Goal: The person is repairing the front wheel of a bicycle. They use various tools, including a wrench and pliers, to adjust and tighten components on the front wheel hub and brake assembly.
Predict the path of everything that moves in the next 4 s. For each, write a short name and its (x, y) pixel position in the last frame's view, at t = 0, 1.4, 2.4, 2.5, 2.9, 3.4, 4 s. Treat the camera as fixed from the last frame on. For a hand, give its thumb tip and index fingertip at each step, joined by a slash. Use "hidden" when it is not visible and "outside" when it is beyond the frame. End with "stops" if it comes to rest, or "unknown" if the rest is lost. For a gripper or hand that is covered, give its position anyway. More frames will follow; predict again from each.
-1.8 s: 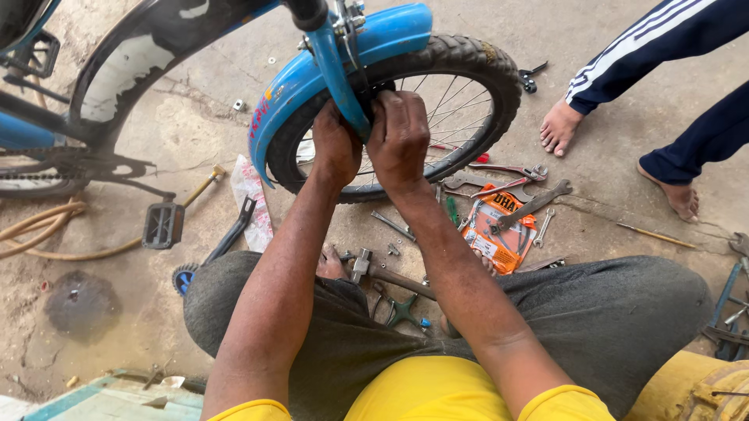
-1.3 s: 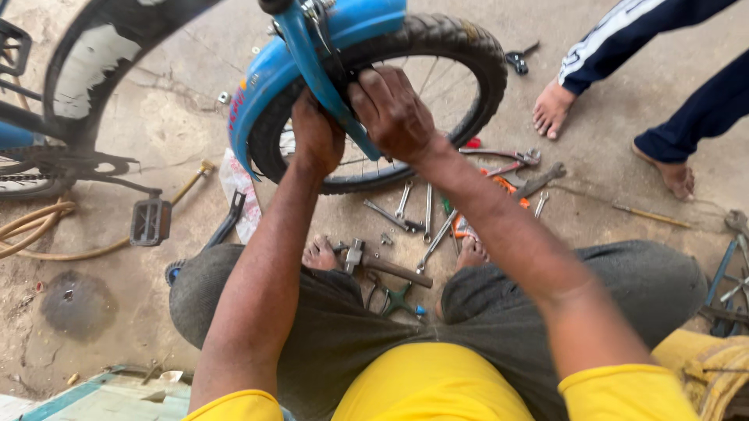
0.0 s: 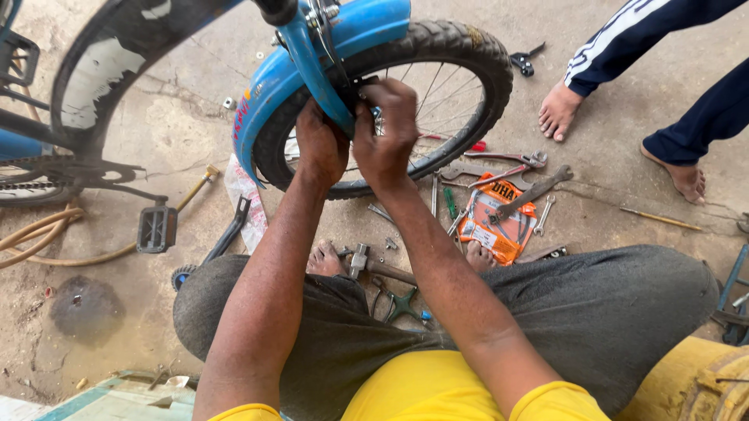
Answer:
small black brake pad: hidden hidden (378, 169) (384, 168) (387, 162) (388, 161) (396, 157)
left hand: (323, 93)/(342, 86) (328, 90)/(347, 87) (370, 141)/(372, 159) (377, 137)/(377, 159) (384, 130)/(379, 158) (381, 139)/(379, 159) (388, 129)/(396, 152)
right hand: (363, 99)/(365, 94) (360, 93)/(368, 86) (404, 145)/(401, 140) (407, 149)/(402, 145) (406, 154)/(398, 151) (393, 157)/(389, 149) (402, 138)/(414, 153)

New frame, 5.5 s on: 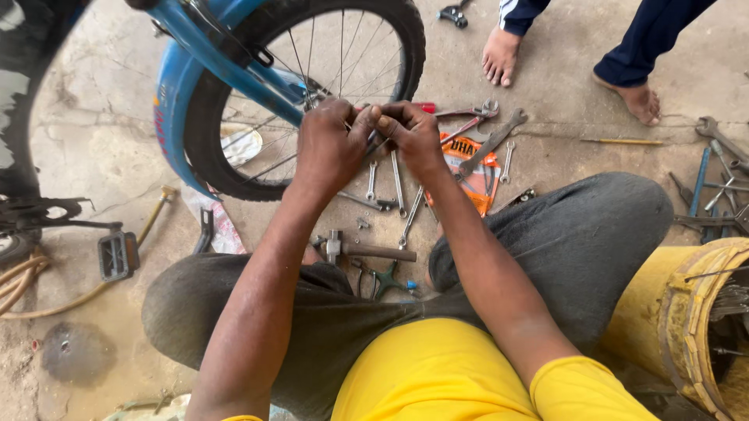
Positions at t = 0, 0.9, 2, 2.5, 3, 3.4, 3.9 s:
black brake lever: (454, 13) (454, 13) (454, 13) (454, 13) (454, 13) (462, 19) (491, 69)
left hand: (372, 105)/(354, 126) (376, 112)/(357, 118) (366, 114)/(347, 119) (377, 133)/(362, 120) (370, 190)/(362, 174) (373, 204)/(363, 191) (431, 133)/(420, 110)
right hand: (380, 123)/(377, 117) (388, 215)/(390, 200) unknown

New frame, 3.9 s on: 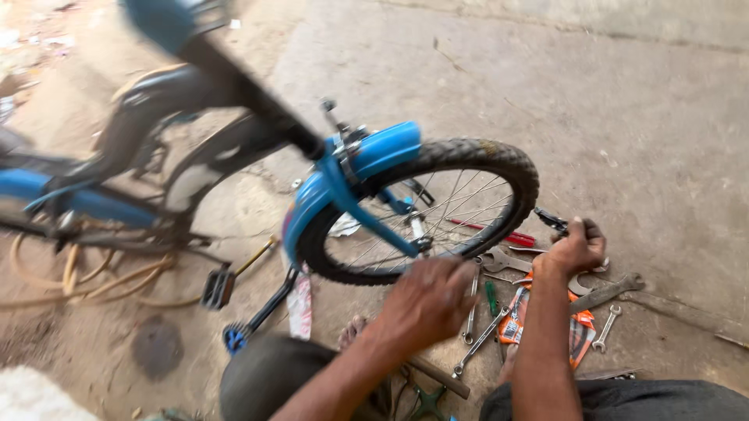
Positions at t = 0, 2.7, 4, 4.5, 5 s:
blue and black bicycle: (331, 170) (277, 150) (278, 178) stops
black brake lever: (555, 222) (384, 332) (467, 397) (450, 338) (436, 314)
left hand: (478, 296)/(472, 268) (173, 155)/(139, 137) (446, 336)/(439, 297) (449, 332)/(441, 297) (432, 296)/(427, 278)
right hand: (573, 218)/(581, 218) (390, 323)/(389, 295) (461, 355)/(461, 344) (446, 319)/(446, 304) (440, 288)/(434, 274)

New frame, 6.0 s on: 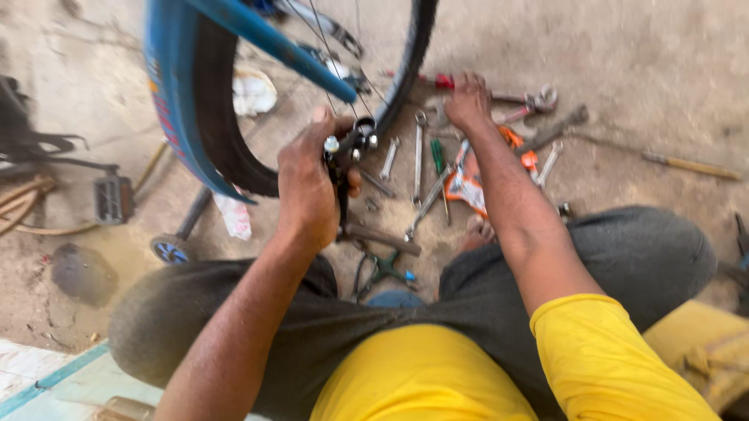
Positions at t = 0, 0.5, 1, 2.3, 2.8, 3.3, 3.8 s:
black brake lever: (348, 152) (321, 127) (329, 184) (360, 173) (408, 210) (537, 247) (549, 235)
red-handled screwdriver: (438, 81) (446, 97) (476, 136) (384, 208) (494, 252) outside outside
left hand: (318, 110)/(355, 122) (321, 115)/(334, 87) (303, 122)/(326, 151) (372, 127)/(360, 112) (441, 186)/(425, 162) (596, 214)/(590, 178) (588, 233)/(585, 206)
right hand: (448, 98)/(456, 71) (458, 101)/(472, 91) (500, 122)/(498, 120) (413, 184)/(404, 158) (452, 189)/(453, 162) (717, 223)/(719, 220) (664, 204)/(663, 186)

